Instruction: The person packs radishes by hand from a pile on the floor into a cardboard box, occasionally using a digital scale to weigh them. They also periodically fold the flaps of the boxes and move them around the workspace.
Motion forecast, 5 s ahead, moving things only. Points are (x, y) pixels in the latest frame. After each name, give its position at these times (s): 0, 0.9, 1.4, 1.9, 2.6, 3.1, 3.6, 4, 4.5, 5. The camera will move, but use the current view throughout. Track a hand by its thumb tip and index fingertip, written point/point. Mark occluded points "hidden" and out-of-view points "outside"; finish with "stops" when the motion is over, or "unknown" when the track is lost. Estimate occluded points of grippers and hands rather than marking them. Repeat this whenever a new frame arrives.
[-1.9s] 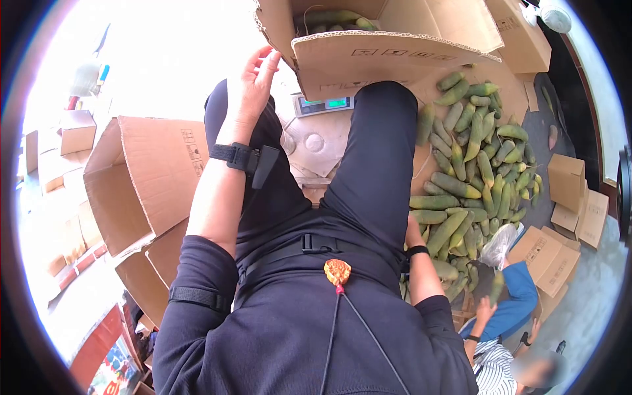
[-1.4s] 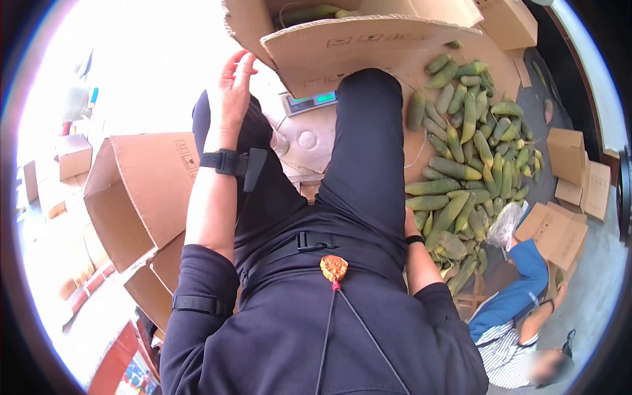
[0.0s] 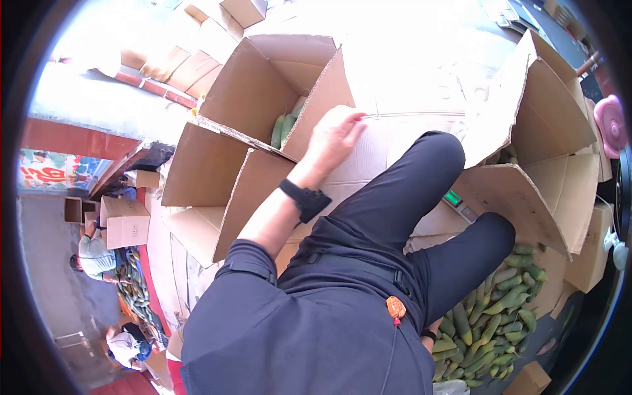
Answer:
open cardboard box: (222, 196) (222, 196) (222, 196) (222, 196) (226, 189) (211, 191) (212, 230) (232, 247) stops
open cardboard box: (276, 99) (276, 99) (276, 99) (276, 99) (276, 99) (276, 99) (276, 99) (276, 99) (279, 97) (260, 131)
left hand: (363, 124)/(364, 115) (504, 141)/(509, 114) (455, 135)/(460, 107) (252, 144)/(231, 122) (177, 221)/(173, 225) (184, 233)/(185, 237) (186, 272)/(185, 275) (159, 238)/(153, 238) (231, 133)/(237, 132) (218, 169)/(225, 167)
right hand: (439, 305)/(434, 298) (584, 253)/(586, 250) (574, 239)/(580, 233) (581, 236)/(586, 231) (277, 158)/(258, 146) (254, 186)/(254, 186) (244, 241)/(245, 239) (232, 191)/(233, 183) (273, 145)/(273, 147) (261, 184)/(262, 184)

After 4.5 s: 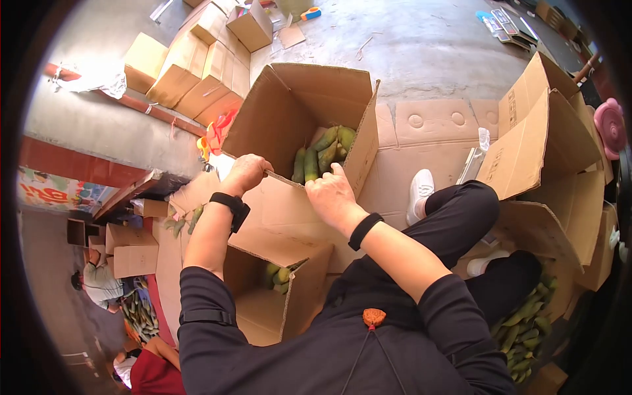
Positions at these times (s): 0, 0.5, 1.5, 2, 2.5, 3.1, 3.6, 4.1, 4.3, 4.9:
open cardboard box: (548, 193) (548, 193) (548, 193) (554, 182) (545, 163) (439, 82) (330, 96) (352, 97) (377, 89) (377, 89)
open cardboard box: (306, 133) (292, 171) (393, 236) stops
cardboard box marked 2: (538, 84) (538, 84) (538, 84) (538, 84) (538, 84) (538, 84) (538, 84) (538, 84) (538, 84) (587, 152)
left hand: (263, 174)/(269, 173) (252, 216)/(259, 212) (445, 164)/(450, 148) (562, 164)/(538, 157) (508, 111)/(501, 115) (365, 49)/(358, 53) (256, 103)/(251, 103) (311, 62)/(309, 47) (439, 60)/(444, 44) (558, 126)/(561, 113)
right hand: (318, 193)/(317, 194) (309, 235)/(309, 235) (585, 201)/(583, 196) (591, 241)/(588, 255) (599, 208)/(595, 212) (517, 96)/(521, 105) (391, 115)/(392, 121) (529, 155)/(524, 166) (538, 196)/(532, 205) (535, 203)/(533, 206)

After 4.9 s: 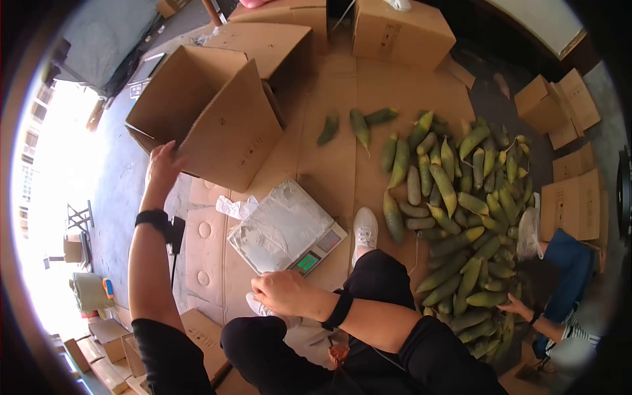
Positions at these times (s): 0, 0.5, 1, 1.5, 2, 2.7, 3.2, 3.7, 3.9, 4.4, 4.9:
cardboard box marked 2: (205, 117) (202, 125) (201, 208) (234, 262) (235, 285) (249, 271) (253, 266) (252, 265) (252, 265) (251, 255) (254, 270)
long green radish: hidden hidden hidden hidden hidden (497, 344) (497, 344) (497, 344) (498, 327) (496, 310) (468, 340)
left hand: (183, 159)/(170, 143) (156, 141)/(151, 144) (105, 256)/(106, 251) (232, 369)/(229, 369) (245, 379)/(239, 378) (223, 365)/(222, 362) (231, 381)/(225, 371) outside/(193, 371) (211, 375)/(207, 348) (194, 356)/(197, 331) (188, 378)/(184, 345)
right hand: (256, 296)/(263, 293) (252, 291)/(257, 284) (253, 282)/(251, 267) (297, 311)/(302, 303) (347, 332)/(340, 311) (358, 311)/(350, 308) (411, 287)/(410, 277) (465, 278)/(466, 270) (477, 276)/(479, 265) (475, 270)/(476, 264) (449, 293)/(449, 285)

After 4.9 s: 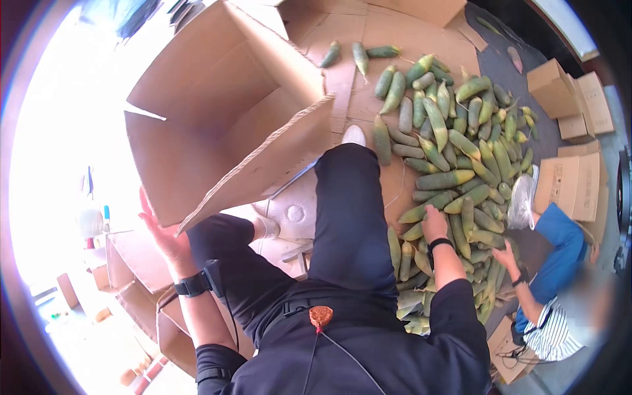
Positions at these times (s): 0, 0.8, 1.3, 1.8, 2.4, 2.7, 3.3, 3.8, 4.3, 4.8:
cardboard box marked 2: (227, 118) (217, 119) (218, 123) (230, 125) (236, 126) (242, 127) (239, 131) (247, 132) (248, 116) (233, 112)
long green radish: (431, 229) (455, 62) hidden hidden hidden hidden hidden hidden hidden hidden
left hand: (138, 216)/(149, 190) (200, 213)/(193, 212) (203, 215)/(195, 220) (202, 213)/(198, 216) (196, 207)/(192, 213) (194, 202)/(189, 204) (193, 201)/(190, 199) (192, 201)/(186, 199) (192, 204)/(188, 204) (195, 203)/(188, 205)
right hand: (427, 221)/(428, 212) (547, 147)/(579, 118) (218, 141)/(217, 134) (231, 142)/(230, 139) (421, 167)/(420, 161) (407, 201)/(405, 198) (415, 264)/(414, 260) (406, 241)/(408, 237) (398, 236)/(397, 236) (417, 240)/(415, 236)

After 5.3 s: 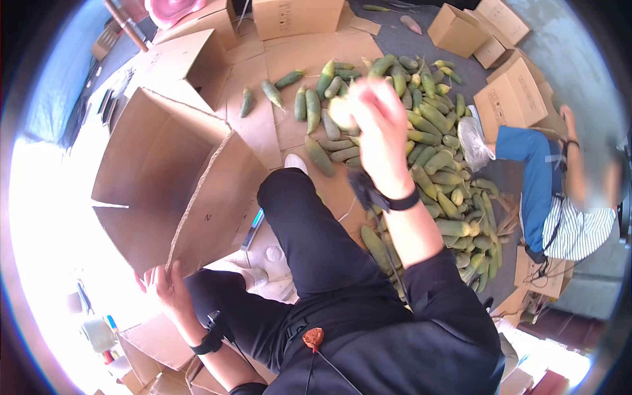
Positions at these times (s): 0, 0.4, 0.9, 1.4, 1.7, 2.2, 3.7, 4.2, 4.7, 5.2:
cardboard box marked 2: (178, 183) (185, 178) (189, 183) (193, 195) (190, 196) (190, 195) (164, 192) (183, 192) (188, 200) (193, 196)
green radish with yellow end: (421, 211) (421, 211) (421, 211) (421, 211) (421, 211) (421, 211) (240, 85) hidden hidden hidden
right hand: (354, 101)/(355, 99) (91, 114)/(85, 120) (166, 231)/(166, 228) (298, 149)/(294, 149) (373, 194)/(372, 195) (392, 218)/(391, 219) (258, 5)/(259, 28) (150, 178)/(154, 185) (235, 162)/(230, 175) (399, 217)/(399, 218)

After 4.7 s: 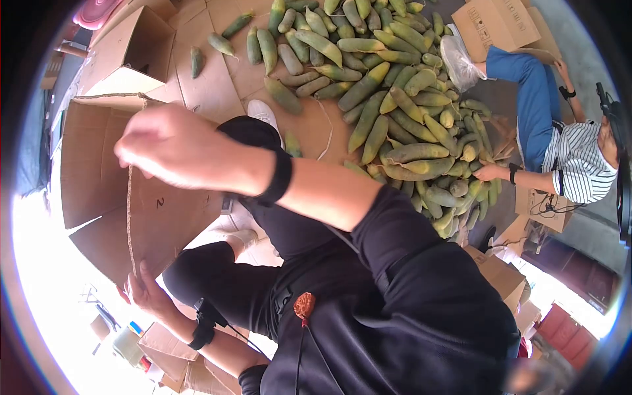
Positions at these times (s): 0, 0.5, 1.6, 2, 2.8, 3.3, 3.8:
cardboard box marked 2: (136, 193) (142, 185) (133, 184) (112, 204) (106, 212) (131, 181) (137, 173)
green radish with yellow end: hidden hidden (403, 155) (395, 132) hidden hidden hidden
right hand: (130, 148)/(137, 162) (383, 148)/(383, 148) (420, 147)/(418, 147) (423, 104)/(420, 112) (55, 188)/(61, 187) (105, 230)/(106, 218) (102, 230)/(104, 231)

